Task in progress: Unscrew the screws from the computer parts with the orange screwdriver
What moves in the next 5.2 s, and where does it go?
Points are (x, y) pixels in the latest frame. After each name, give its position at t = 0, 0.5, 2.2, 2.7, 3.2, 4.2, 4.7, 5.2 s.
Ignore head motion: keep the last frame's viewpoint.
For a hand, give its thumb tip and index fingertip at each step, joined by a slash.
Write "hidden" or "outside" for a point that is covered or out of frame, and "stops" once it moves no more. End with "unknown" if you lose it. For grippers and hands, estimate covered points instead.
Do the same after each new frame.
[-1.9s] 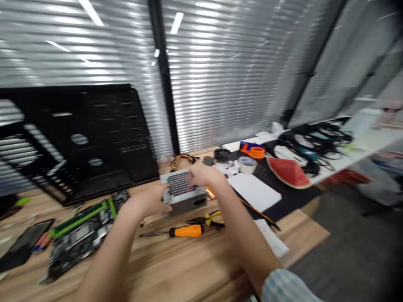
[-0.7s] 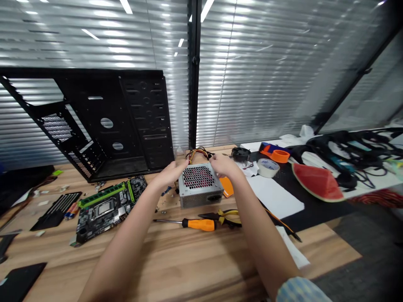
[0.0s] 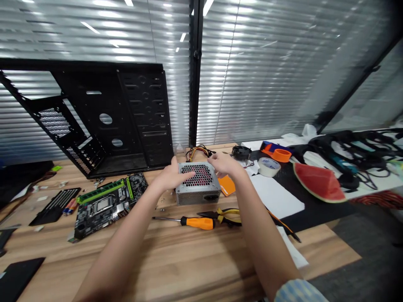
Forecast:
orange and black screwdriver: (193, 222) (193, 222) (181, 220) (172, 201) (167, 205) (166, 205) (169, 205) (188, 202)
left hand: (195, 173)/(176, 158) (210, 179)/(181, 157) (132, 161)/(121, 162) unknown
right hand: (207, 161)/(209, 165) (213, 160)/(214, 163) (187, 214)/(184, 217) (172, 204)/(176, 202) (163, 207)/(167, 207) (162, 206)/(163, 200) (168, 209)/(167, 199) (187, 205)/(187, 204)

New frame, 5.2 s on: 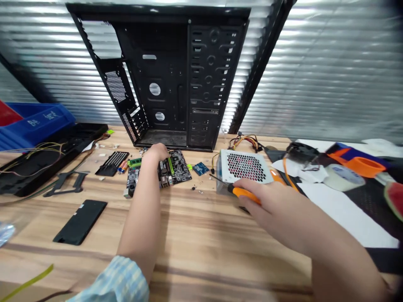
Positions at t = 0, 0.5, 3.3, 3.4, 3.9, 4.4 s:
orange and black screwdriver: (239, 191) (240, 193) hidden outside (372, 289) outside
small metal screw: hidden hidden hidden (296, 243) (287, 230) (279, 235)
right hand: (243, 196)/(238, 194) (246, 194)/(246, 199) unknown

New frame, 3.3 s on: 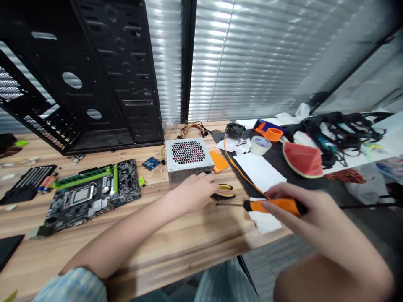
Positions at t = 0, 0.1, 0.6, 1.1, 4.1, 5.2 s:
orange and black screwdriver: hidden (274, 219) (267, 219) (272, 225) (200, 113) (222, 79)
small metal screw: hidden (223, 207) (222, 198) (218, 204) (184, 104) (145, 32)

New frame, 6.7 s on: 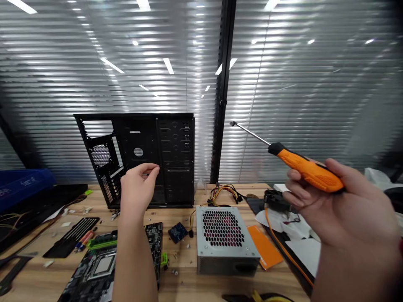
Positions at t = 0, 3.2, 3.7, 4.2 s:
orange and black screwdriver: (293, 160) (239, 182) (241, 177) (249, 167)
small metal screw: (232, 123) (221, 173) (224, 168) (226, 152)
right hand: (323, 164)/(309, 166) (241, 176)/(240, 179) (244, 173)/(242, 176) (255, 163)/(251, 166)

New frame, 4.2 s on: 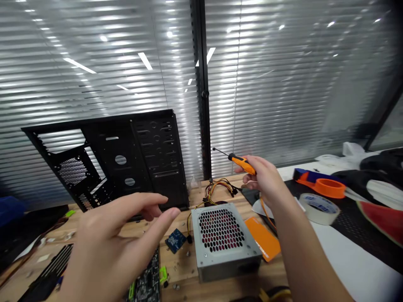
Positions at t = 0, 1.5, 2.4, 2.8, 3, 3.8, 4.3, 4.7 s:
orange and black screwdriver: (240, 162) (231, 187) (240, 170) (252, 160) (256, 158) (249, 164) (237, 165) (237, 162)
small metal screw: (214, 148) hidden (200, 162) (195, 142) (192, 135) (169, 138) (165, 142) (172, 137)
right hand: (245, 157)/(241, 160) (228, 179)/(229, 184) (245, 162)/(237, 165) (270, 153)/(253, 156) (278, 151)/(256, 154) (274, 155)/(247, 158) (259, 156)/(237, 160) (256, 154)/(239, 158)

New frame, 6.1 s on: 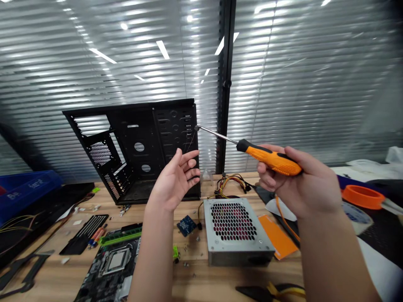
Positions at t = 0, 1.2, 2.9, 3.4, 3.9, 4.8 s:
orange and black screwdriver: (259, 154) (265, 153) (274, 153) (269, 158) stops
small metal screw: (197, 128) (201, 125) (209, 129) (219, 144) stops
left hand: (180, 147)/(199, 152) (163, 157)/(164, 157) (161, 176)/(160, 174) (167, 196)/(164, 190) (169, 188)/(166, 187) (159, 194)/(157, 186)
right hand: (282, 149)/(262, 150) (290, 149)/(270, 150) (299, 147)/(284, 151) (285, 151)/(271, 153) stops

